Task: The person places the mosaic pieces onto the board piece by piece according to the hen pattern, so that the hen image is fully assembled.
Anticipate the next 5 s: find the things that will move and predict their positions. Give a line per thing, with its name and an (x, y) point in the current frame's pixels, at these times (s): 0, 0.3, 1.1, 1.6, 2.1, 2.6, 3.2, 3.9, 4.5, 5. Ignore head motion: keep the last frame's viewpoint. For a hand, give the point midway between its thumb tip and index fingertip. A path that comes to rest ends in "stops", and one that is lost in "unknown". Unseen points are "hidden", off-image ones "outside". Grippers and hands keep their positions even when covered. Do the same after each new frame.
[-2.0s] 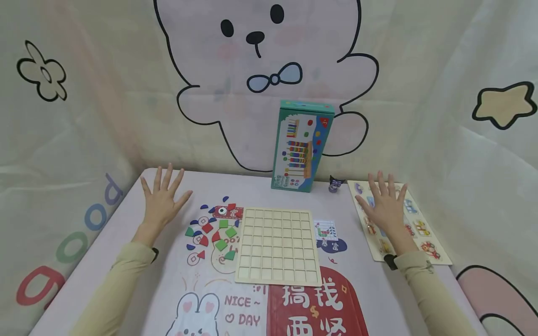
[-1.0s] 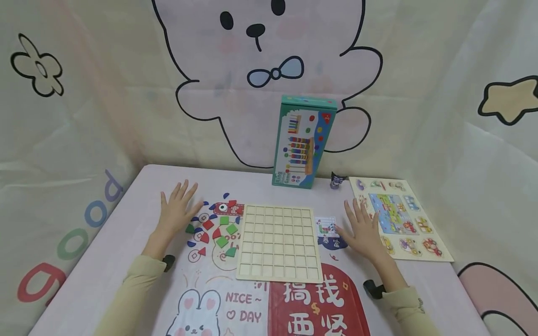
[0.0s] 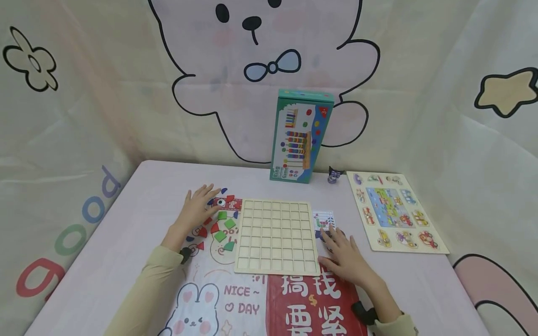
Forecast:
red triangle mosaic piece: (237, 204) (237, 204) (237, 204) (237, 204) (236, 204) (236, 204) (236, 206) (244, 218) (246, 219) (248, 221)
left hand: (223, 199) (228, 201) (238, 203) (240, 205) (242, 205) (243, 206) (242, 207) (249, 219) stops
right hand: (324, 247) (320, 254) stops

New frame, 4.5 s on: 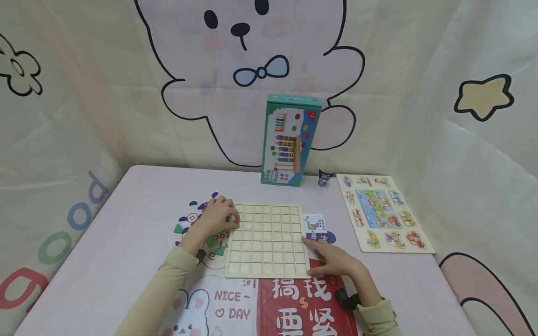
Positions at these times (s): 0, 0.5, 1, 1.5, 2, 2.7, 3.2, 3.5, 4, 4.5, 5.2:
red quarter-circle mosaic piece: (222, 202) (222, 202) (222, 202) (222, 202) (222, 202) (221, 201) (223, 202) (224, 203) (224, 204) (226, 205) (237, 211)
left hand: (242, 225) (243, 225) (243, 226) (234, 219) (223, 212) (225, 203) (227, 203) (228, 202) (226, 204) (227, 206) (238, 213)

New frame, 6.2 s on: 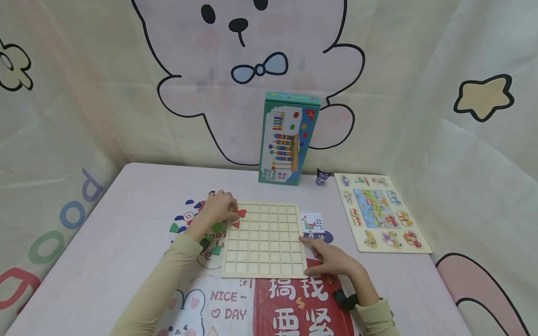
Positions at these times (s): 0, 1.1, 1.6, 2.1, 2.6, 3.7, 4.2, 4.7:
left hand: (241, 216) (248, 213) (250, 215) (247, 216) (238, 215) (213, 207) stops

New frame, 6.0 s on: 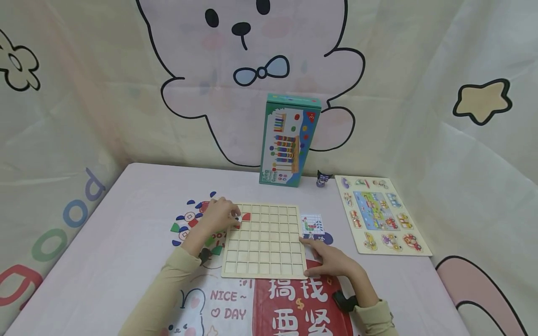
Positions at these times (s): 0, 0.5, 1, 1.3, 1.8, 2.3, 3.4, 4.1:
left hand: (244, 220) (249, 224) (248, 224) (248, 224) (249, 225) (235, 221) (214, 218) (215, 219)

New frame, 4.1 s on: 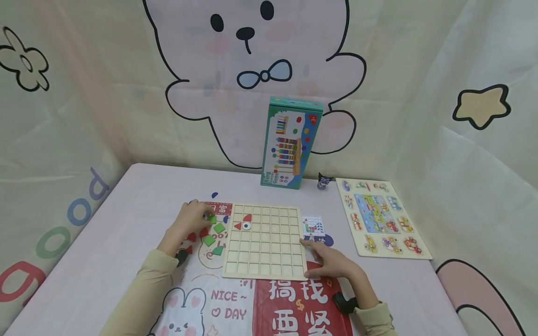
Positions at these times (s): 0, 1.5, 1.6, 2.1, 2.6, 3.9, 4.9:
green square mosaic piece: (212, 218) (233, 229) (236, 229) (243, 234) stops
left hand: (217, 219) (238, 230) (240, 231) (248, 234) (250, 236) (241, 233) (225, 230)

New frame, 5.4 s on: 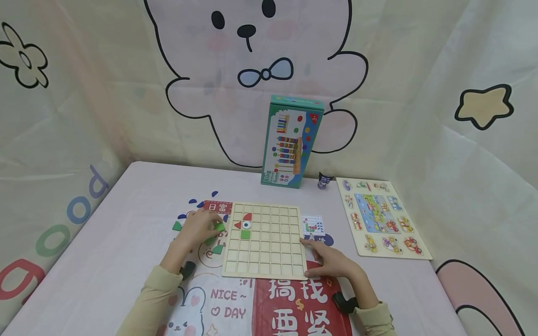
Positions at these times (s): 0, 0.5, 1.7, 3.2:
green square mosaic piece: (220, 227) (225, 231) (242, 244) (244, 245)
left hand: (225, 229) (230, 232) (247, 246) (235, 240)

